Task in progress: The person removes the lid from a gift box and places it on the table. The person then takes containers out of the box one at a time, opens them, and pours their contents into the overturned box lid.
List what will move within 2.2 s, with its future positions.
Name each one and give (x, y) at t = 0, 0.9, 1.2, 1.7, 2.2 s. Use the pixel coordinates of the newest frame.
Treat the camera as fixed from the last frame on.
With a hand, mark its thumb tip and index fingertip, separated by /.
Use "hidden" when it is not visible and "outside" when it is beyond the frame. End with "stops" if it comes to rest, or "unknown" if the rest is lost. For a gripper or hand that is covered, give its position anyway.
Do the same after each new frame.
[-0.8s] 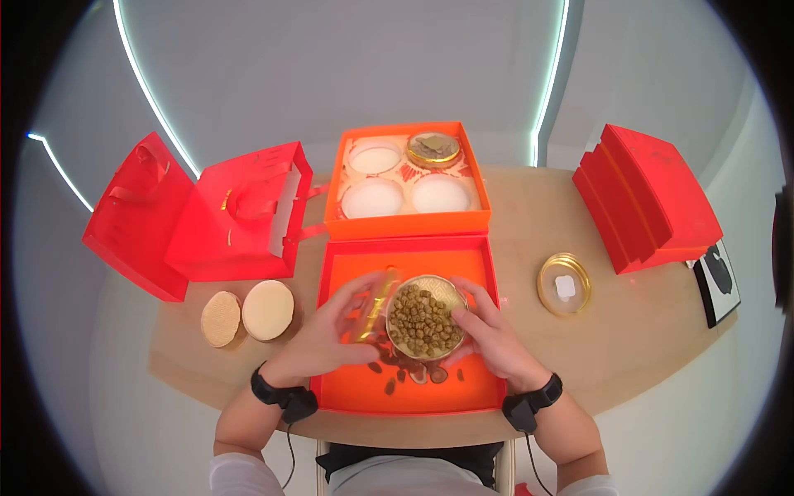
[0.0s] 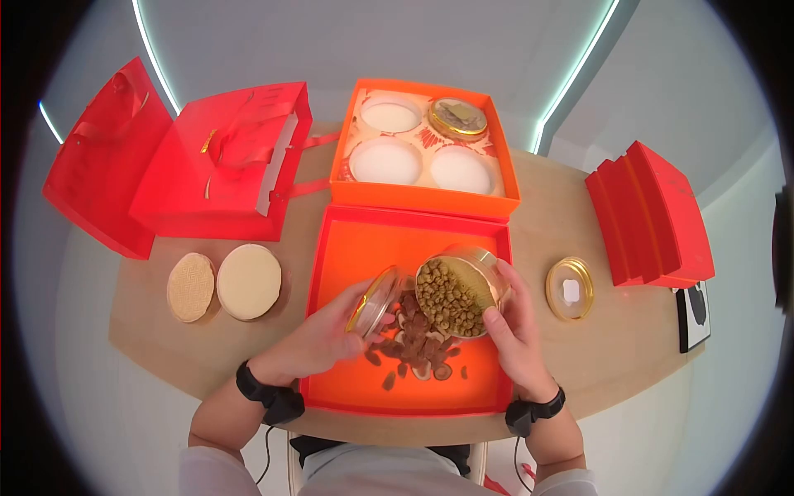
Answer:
clear gold-rimmed lid: (375, 303) (375, 308) (368, 304) (367, 303) (359, 303)
bunch of olive-brown dried pellets: (448, 300) (429, 327) (429, 333) stops
left hand: (375, 340)/(382, 282) (365, 328)/(383, 284) (349, 325)/(378, 277) (348, 323)/(376, 276) (299, 278)/(382, 280)
right hand: (487, 311)/(496, 264) (465, 335)/(487, 274) (466, 336)/(491, 274) (474, 320)/(497, 268) (501, 303)/(507, 266)

